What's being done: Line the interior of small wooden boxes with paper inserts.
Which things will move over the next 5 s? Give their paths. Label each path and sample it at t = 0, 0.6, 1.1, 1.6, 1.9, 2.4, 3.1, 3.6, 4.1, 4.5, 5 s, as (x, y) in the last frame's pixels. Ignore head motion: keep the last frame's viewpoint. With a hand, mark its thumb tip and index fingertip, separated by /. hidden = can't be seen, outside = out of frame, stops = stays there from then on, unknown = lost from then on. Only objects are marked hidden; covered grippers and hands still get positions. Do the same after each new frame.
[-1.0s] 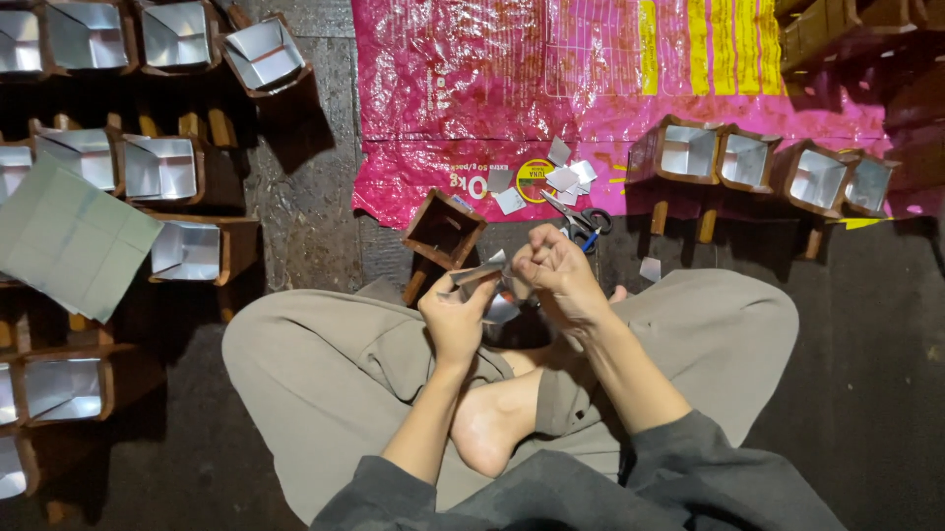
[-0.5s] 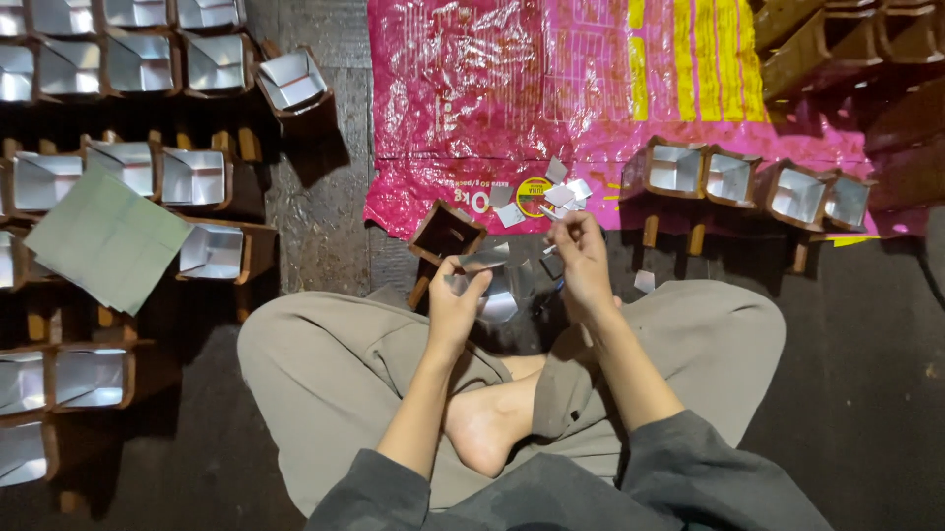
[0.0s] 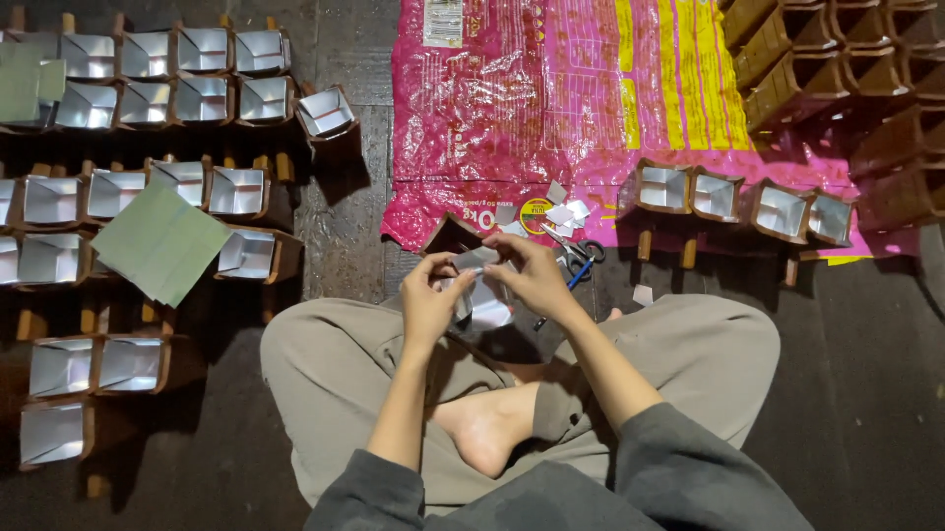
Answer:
silver foil paper insert: (483, 289) (482, 295) (500, 313) (508, 313) (503, 313) (497, 312) (502, 319) (496, 311) (489, 312) (498, 316) (503, 309)
left hand: (473, 274)/(457, 259) (473, 276)/(457, 265) (492, 293)/(479, 280) (491, 282)/(485, 283) (484, 281)/(479, 284) (478, 282)/(473, 284) (487, 298)/(477, 292) (474, 282)/(468, 284) (469, 282)/(467, 284) (479, 287)/(474, 286) (483, 274)/(484, 277)
right hand: (481, 273)/(482, 242) (489, 269)/(493, 253) (490, 277)/(516, 269) (518, 278)/(524, 271) (516, 288)/(516, 271) (498, 292)/(510, 272) (484, 286)/(514, 275) (507, 283)/(508, 267) (500, 291)/(506, 271) (505, 282)/(512, 274) (517, 278)/(518, 267)

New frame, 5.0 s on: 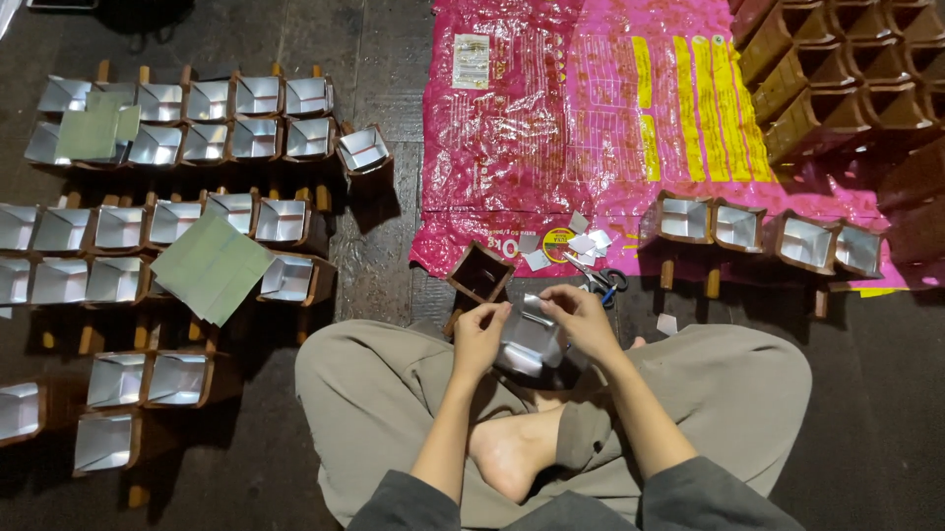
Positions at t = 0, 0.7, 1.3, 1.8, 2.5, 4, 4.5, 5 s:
left hand: (508, 301)/(509, 304) (501, 311)/(500, 304) (516, 322)/(513, 307) (520, 319)/(509, 309) (515, 317)/(505, 306) (506, 304)/(500, 311) stops
right hand: (541, 306)/(542, 295) (531, 295)/(528, 290) (523, 313)/(531, 293) (521, 318)/(531, 294) (534, 313)/(539, 297) (539, 310)/(538, 301) (533, 319)/(538, 299) (512, 329)/(537, 303)

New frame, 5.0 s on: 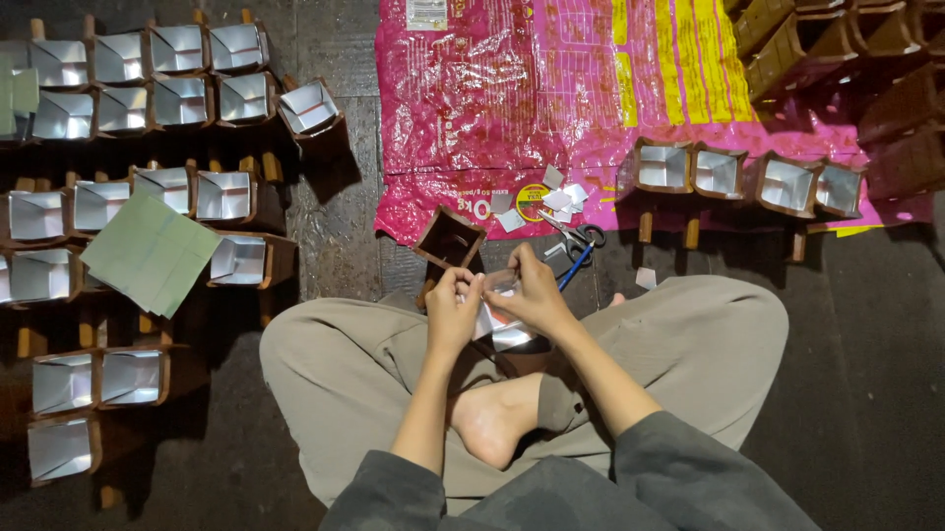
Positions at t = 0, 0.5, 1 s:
left hand: (480, 277)/(474, 283) (496, 293)/(478, 285) (485, 282)/(473, 280)
right hand: (487, 297)/(512, 268) (489, 282)/(514, 270) (510, 272)/(511, 264)

